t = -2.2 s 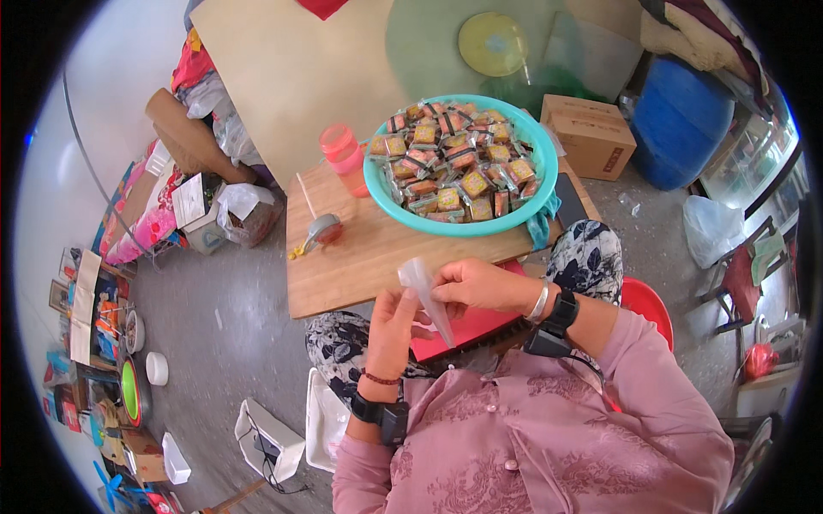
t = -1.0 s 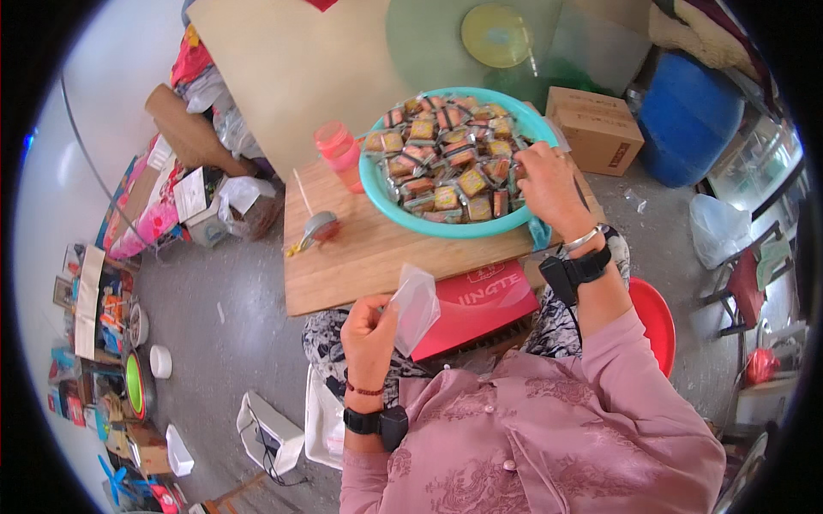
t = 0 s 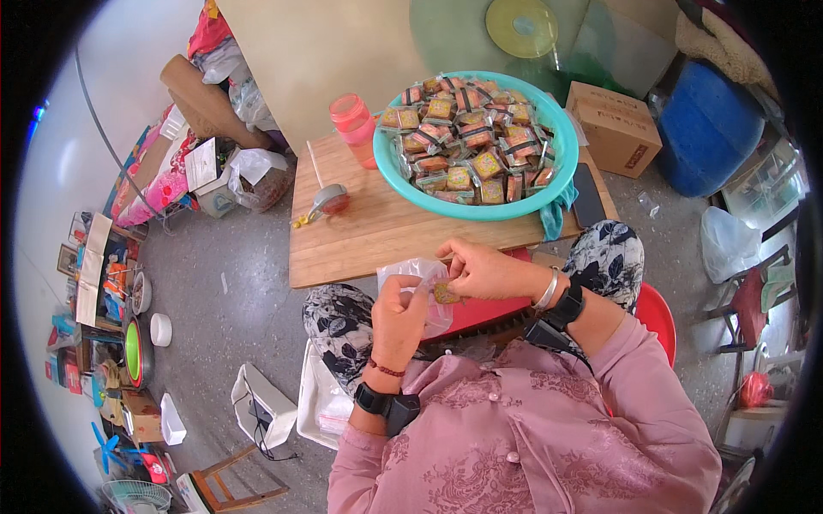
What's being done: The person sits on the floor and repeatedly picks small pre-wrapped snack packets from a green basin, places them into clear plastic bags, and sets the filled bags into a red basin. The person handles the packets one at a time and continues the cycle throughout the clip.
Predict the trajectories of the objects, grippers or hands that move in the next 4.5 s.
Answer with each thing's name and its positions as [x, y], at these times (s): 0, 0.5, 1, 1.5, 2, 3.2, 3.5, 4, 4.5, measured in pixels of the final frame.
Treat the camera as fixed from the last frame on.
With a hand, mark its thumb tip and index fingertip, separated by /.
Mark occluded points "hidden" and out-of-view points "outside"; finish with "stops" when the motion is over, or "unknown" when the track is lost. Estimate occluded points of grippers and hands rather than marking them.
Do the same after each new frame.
clear plastic bag: [418, 293] [437, 302] [443, 303] [437, 303] [432, 292] [371, 261] [364, 223] [392, 237] [394, 238]
wrapped yellow snack packet: [486, 164] [486, 164] [486, 164] [486, 164] [486, 164] [486, 164] [486, 172] [495, 179] [499, 156]
left hand: [422, 287]/[417, 285] [433, 288]/[431, 286] [432, 289]/[430, 289] [421, 284]/[422, 287] [409, 279]/[410, 279] [335, 250]/[342, 251] [347, 215]/[346, 214] [402, 241]/[400, 238] [407, 240]/[405, 237]
right hand: [449, 283]/[444, 268] [437, 286]/[443, 276] [440, 300]/[444, 293] [434, 280]/[451, 284] [426, 273]/[430, 277] [482, 185]/[490, 156] [483, 188]/[489, 161] [494, 184]/[504, 163] [497, 156]/[500, 155]

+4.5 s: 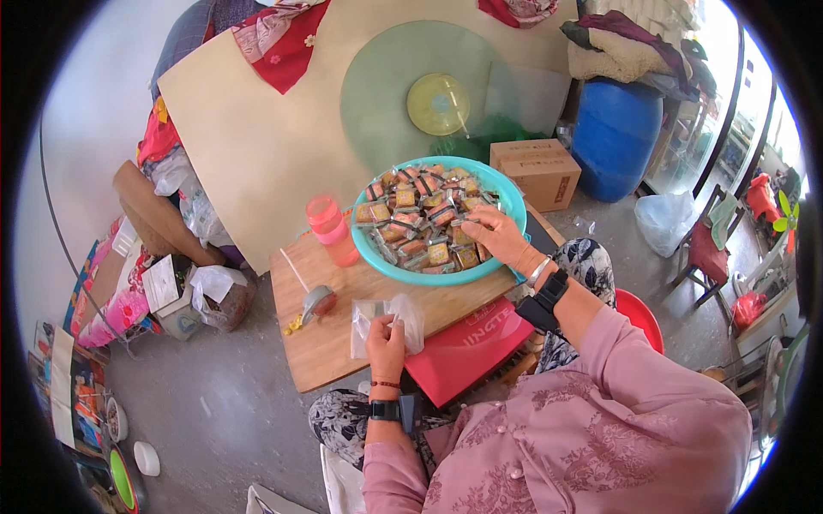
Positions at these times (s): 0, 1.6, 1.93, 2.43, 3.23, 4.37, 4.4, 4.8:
left hand: [400, 323]/[396, 321] [413, 318]/[409, 314] [416, 320]/[413, 315] [413, 320]/[409, 316] [408, 321]/[408, 318] [391, 316]/[394, 316] stops
right hand: [464, 226]/[464, 226] [421, 325]/[407, 321] [422, 342]/[405, 340] [420, 345]/[409, 344] [412, 353]/[399, 351] [448, 261]/[447, 241] [449, 261]/[448, 241] [449, 252]/[445, 246]

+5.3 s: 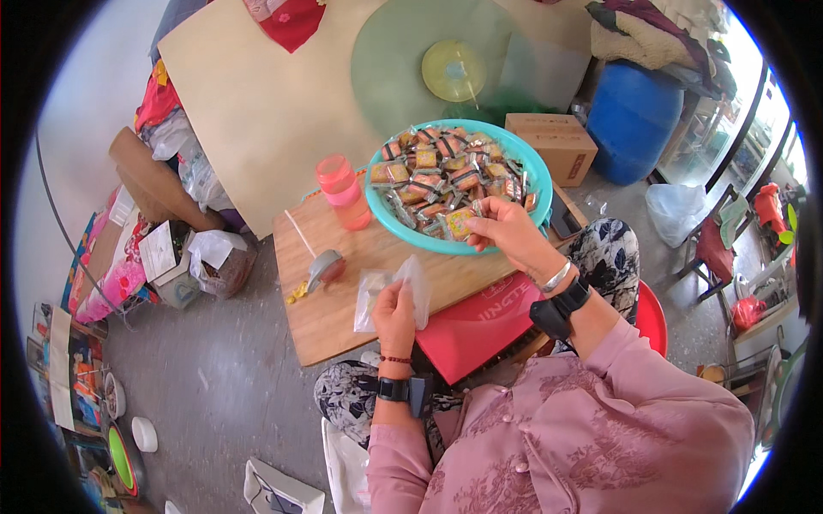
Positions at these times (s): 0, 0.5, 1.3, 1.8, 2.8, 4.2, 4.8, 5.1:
wrapped yellow snack packet: [459, 222] [431, 285] hidden hidden hidden hidden hidden hidden
wrapped yellow snack packet: hidden hidden hidden hidden [502, 189] [455, 259] [435, 296] [432, 298]
left hand: [407, 287]/[409, 284] [411, 286]/[410, 282] [427, 293]/[424, 287] [428, 296]/[426, 289] [403, 289]/[405, 286] [407, 290]/[409, 284] [412, 290]/[411, 283] [417, 291]/[413, 284]
right hand: [469, 222]/[465, 219] [438, 289]/[437, 284] [428, 292]/[440, 272] [427, 292]/[436, 281] [503, 194]/[519, 183] [463, 271]/[450, 261] [438, 292]/[437, 287] [439, 291]/[428, 283]

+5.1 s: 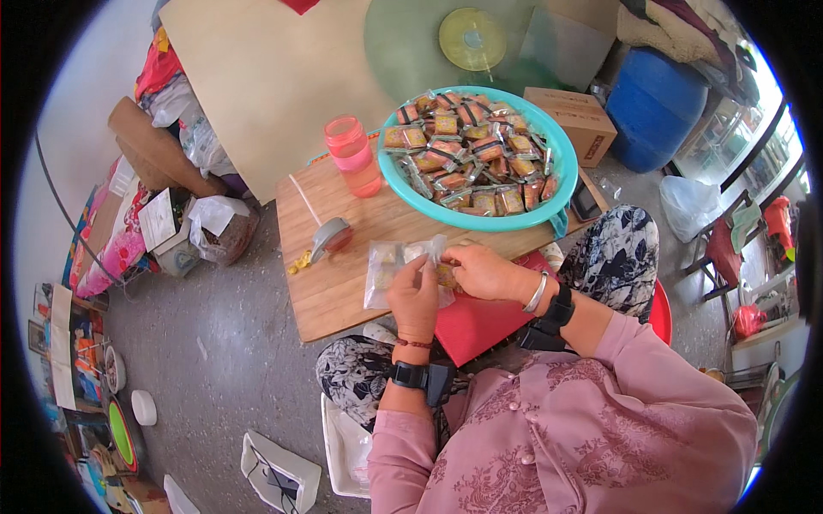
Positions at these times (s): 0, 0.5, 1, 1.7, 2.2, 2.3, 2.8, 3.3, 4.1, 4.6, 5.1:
clear plastic bag: [400, 270] [396, 272] [394, 272] [400, 270] [405, 281] [407, 281] [410, 281] [418, 283] [423, 286] [423, 293] [516, 270]
left hand: [429, 265]/[425, 258] [444, 264]/[438, 256] [449, 266]/[444, 259] [450, 286]/[444, 277] [414, 312]/[415, 316] [413, 309]/[416, 310] [410, 304]/[415, 304] [419, 308]/[420, 302] [421, 310]/[419, 300] [423, 315]/[420, 302] [443, 342]/[443, 321]
right hand: [452, 267]/[440, 258] [441, 268]/[435, 267] [442, 276]/[438, 280] [456, 254]/[462, 239] [452, 271]/[454, 257] [453, 280]/[453, 270] [444, 291]/[449, 291] [448, 285]/[446, 281] [441, 287]/[433, 288] [443, 303]/[422, 289] [552, 302]/[514, 260]

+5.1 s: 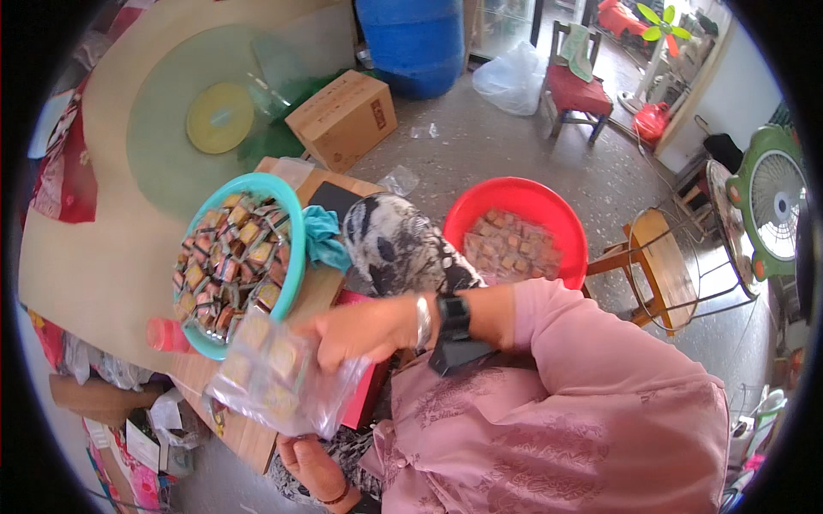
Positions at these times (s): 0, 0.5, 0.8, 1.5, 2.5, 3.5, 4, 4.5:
clear plastic bag: [280, 375] [524, 172] [542, 256] [513, 282] [511, 279] hidden hidden hidden
left hand: [295, 444]/[292, 425] [291, 425]/[282, 413] [283, 416]/[279, 410] [295, 411]/[295, 409] [301, 405]/[296, 403] outside [391, 491]/[388, 495] [393, 477]/[397, 481]
right hand: [328, 375]/[282, 361] [543, 186]/[532, 164] [554, 277]/[543, 261] [527, 304]/[521, 299] [520, 307]/[517, 303] [526, 259]/[528, 256] [518, 236]/[521, 233] [517, 217]/[520, 214]

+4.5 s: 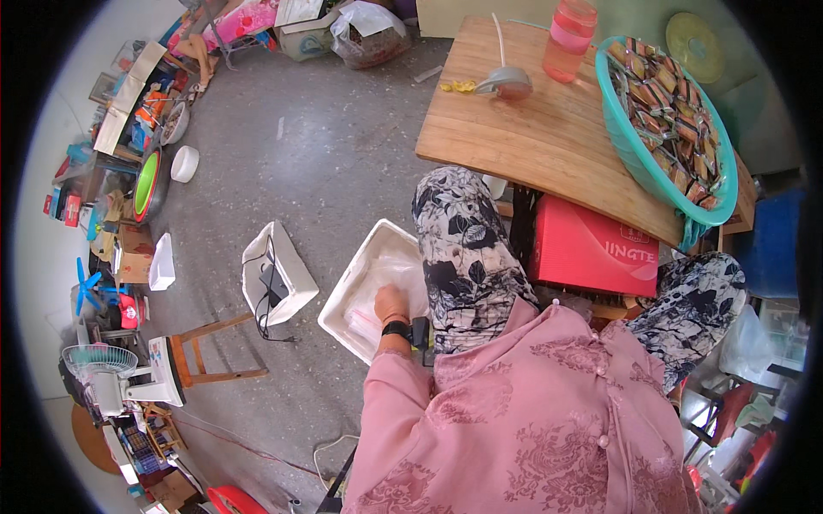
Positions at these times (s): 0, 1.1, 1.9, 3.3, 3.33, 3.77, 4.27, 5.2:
clear plastic bag: [386, 280] [758, 286] [750, 278] [767, 276] [768, 277] [770, 283] [737, 221] [665, 133]
wrapped yellow snack packet: hidden hidden hidden hidden hidden [695, 194] [706, 187] [623, 200]
left hand: [402, 290]/[396, 294] [562, 234]/[554, 249] [598, 232]/[595, 225] [576, 203]/[568, 205] [577, 203]/[569, 205] [578, 185]/[570, 189] [565, 140]/[556, 145] [574, 134]/[575, 129]
right hand: [663, 370]/[663, 372] [637, 236]/[619, 239] [616, 232]/[608, 238] [711, 193]/[708, 190] [712, 194]/[709, 190] [707, 199]/[704, 193] [720, 198]/[712, 188] [638, 211]/[635, 201]

